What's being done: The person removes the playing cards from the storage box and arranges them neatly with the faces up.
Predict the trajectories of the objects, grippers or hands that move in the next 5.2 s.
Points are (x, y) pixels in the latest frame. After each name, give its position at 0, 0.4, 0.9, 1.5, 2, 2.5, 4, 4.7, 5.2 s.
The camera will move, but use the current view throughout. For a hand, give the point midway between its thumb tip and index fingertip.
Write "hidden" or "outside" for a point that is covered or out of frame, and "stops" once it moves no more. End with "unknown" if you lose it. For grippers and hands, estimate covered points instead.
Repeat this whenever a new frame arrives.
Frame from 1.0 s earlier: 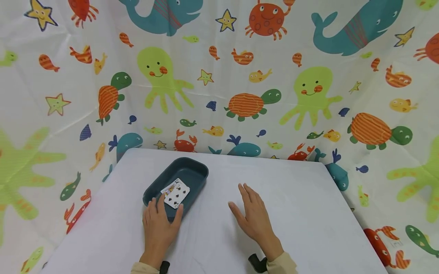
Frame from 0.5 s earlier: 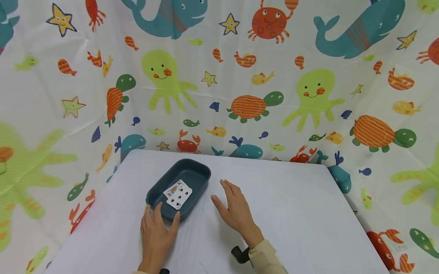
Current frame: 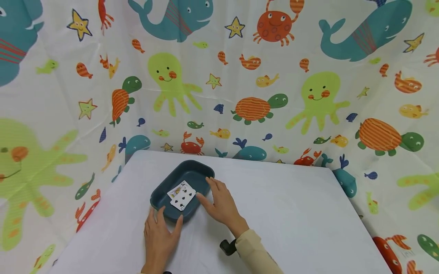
spade number playing card: (183, 197) (183, 197) (183, 197) (181, 196) (178, 197) hidden (190, 181) (215, 179) (230, 183)
right hand: (198, 188) (188, 187) (177, 188) (173, 194) (174, 198) unknown

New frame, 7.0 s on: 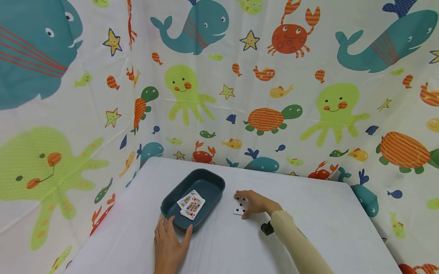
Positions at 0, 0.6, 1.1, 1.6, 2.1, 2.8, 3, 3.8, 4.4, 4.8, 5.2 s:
right hand: (234, 207) (232, 192) (226, 185) (208, 184) (195, 187) (186, 198) (186, 201) (186, 207) stops

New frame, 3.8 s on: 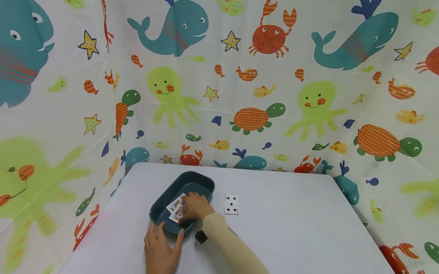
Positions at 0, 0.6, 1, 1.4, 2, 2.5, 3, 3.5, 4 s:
red jack playing card: (180, 211) (181, 209) (181, 208) (181, 207) (182, 201) (182, 194) (199, 188) (221, 188) (244, 194)
right hand: (176, 211) (177, 211) (178, 211) (178, 212) (176, 204) (178, 196) (194, 191) (216, 190) (237, 194)

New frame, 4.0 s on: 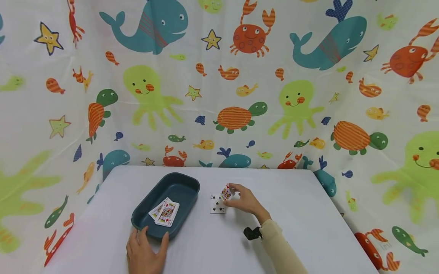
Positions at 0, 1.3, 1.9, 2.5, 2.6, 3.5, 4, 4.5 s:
red jack playing card: (228, 193) (233, 201) (234, 202) stops
right hand: (222, 194) (229, 203) (230, 205) (230, 204) (229, 202) (218, 192) (194, 195) (177, 199)

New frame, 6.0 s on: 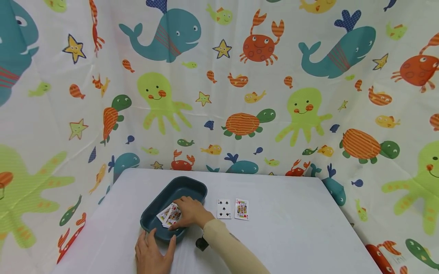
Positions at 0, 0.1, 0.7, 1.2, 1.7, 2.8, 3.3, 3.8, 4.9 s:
king of diamonds playing card: (173, 217) (173, 217) (172, 218) (172, 218) (171, 217) (189, 196) (213, 193) (238, 196) (261, 210)
right hand: (167, 217) (167, 217) (167, 218) (167, 218) (166, 216) (183, 198) (208, 195) (232, 198) (257, 212)

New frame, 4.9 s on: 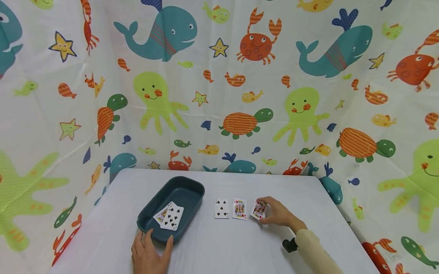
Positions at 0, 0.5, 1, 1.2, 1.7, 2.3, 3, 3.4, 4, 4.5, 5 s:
right hand: (255, 212) (254, 214) (252, 214) (252, 214) (251, 213) (251, 213) (249, 210) (241, 202) (221, 199) (199, 199) (179, 200)

